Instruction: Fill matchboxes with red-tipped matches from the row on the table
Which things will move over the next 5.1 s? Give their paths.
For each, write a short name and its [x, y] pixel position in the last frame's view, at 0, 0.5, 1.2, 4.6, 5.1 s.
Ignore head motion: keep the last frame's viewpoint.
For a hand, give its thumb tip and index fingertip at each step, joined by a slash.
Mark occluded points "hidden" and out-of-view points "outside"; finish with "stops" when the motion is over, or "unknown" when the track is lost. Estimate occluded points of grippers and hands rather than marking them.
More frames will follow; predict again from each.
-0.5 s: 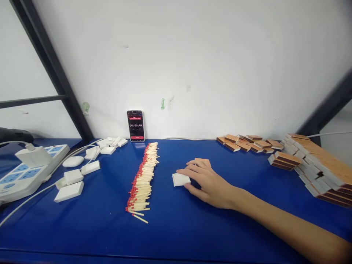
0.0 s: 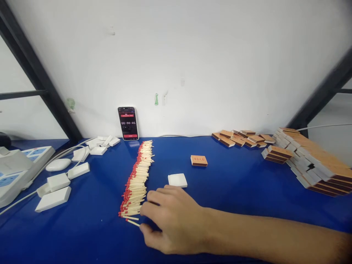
small bunch of red-tipped matches: [132, 221] [133, 224] [169, 216] [137, 219] [138, 225]
right hand: [144, 225]/[151, 220] [142, 224]/[150, 226] [178, 215]/[181, 222] [150, 219]/[149, 226] [152, 224]/[152, 230]

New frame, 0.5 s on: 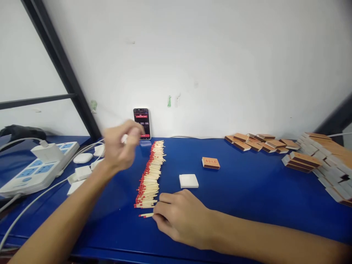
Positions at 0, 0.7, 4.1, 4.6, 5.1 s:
small bunch of red-tipped matches: [147, 215] [180, 212] [151, 211] [152, 216] [153, 216]
left hand: [147, 134]/[148, 130] [163, 169]/[162, 171] unknown
right hand: [155, 216]/[162, 219] [189, 212]/[192, 220] [162, 213]/[161, 219] [164, 217]/[164, 223] [162, 216]/[157, 216]

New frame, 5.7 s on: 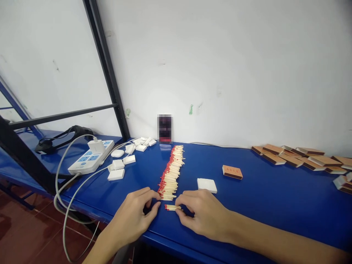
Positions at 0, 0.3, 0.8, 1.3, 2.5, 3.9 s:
small bunch of red-tipped matches: [172, 208] [172, 208] [172, 209] [173, 209] [195, 205] [196, 200]
left hand: [159, 202]/[160, 205] [160, 205]/[161, 209] [160, 208]/[169, 207] [160, 204]/[165, 203] [161, 205]/[164, 202] [160, 203]/[162, 199]
right hand: [181, 210]/[177, 213] [180, 210]/[178, 213] [179, 210]/[177, 213] [182, 212]/[179, 214] [202, 206]/[199, 211] [201, 202]/[196, 205]

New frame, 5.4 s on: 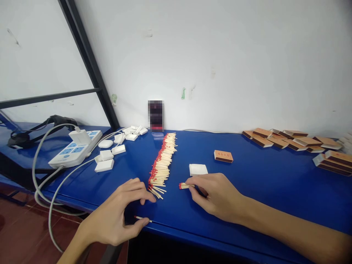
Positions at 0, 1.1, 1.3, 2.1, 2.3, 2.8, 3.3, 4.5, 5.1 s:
left hand: [143, 214]/[154, 202] [148, 201]/[153, 193] [150, 195]/[156, 189] [151, 200]/[156, 194] [150, 201]/[155, 190] [149, 201]/[149, 199] [150, 200]/[149, 204] [167, 197]/[168, 196] [159, 199]/[163, 193]
right hand: [192, 187]/[185, 190] [191, 187]/[185, 189] [192, 187]/[186, 191] [190, 187]/[183, 187] [174, 202]/[168, 201] [166, 204]/[166, 207] [165, 208]/[161, 208] [197, 196]/[196, 204] [186, 192]/[183, 196]

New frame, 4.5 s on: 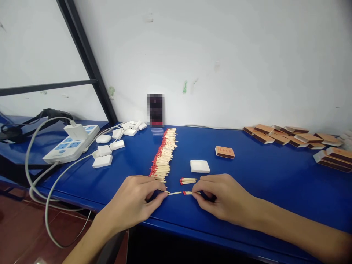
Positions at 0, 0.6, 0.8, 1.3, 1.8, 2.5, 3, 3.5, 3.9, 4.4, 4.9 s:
left hand: [167, 193]/[168, 192] [159, 195]/[163, 190] [160, 196]/[164, 191] [162, 201]/[170, 193] [163, 201]/[172, 194] [163, 201]/[174, 196] [182, 210]/[190, 205] [173, 192]/[165, 205] [174, 194]/[176, 193] [175, 196]/[180, 190] [173, 190]/[177, 185]
right hand: [197, 193]/[197, 200] [187, 188]/[183, 192] [184, 194]/[183, 199] [191, 199]/[191, 206] [192, 198]/[192, 205] [194, 199]/[195, 206] [197, 199]/[196, 202] [197, 194]/[195, 199] [198, 192]/[198, 198] [197, 190]/[190, 183] [196, 188]/[190, 184]

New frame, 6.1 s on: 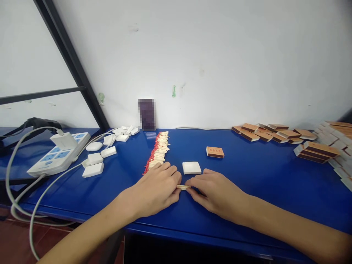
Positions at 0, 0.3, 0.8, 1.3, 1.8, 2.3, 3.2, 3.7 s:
white matchbox inner tray: [191, 168] [191, 168] [191, 168] [191, 168] [191, 168] [191, 168] [192, 169] [187, 183]
small bunch of red-tipped matches: [183, 187] [185, 187] [187, 185] [188, 187] [192, 169] [191, 163] [191, 169] [186, 182]
left hand: [179, 189]/[174, 191] [183, 189]/[176, 189] [183, 188]/[177, 186] [184, 190]/[178, 189] [189, 174]/[182, 172] [193, 166]/[185, 168] [179, 170]/[179, 159] [148, 194]/[153, 197]
right hand: [189, 188]/[190, 194] [190, 188]/[194, 193] [190, 186]/[196, 190] [192, 189]/[198, 192] [197, 173]/[200, 174] [194, 164]/[197, 169] [197, 177]/[192, 170] [193, 190]/[187, 191]

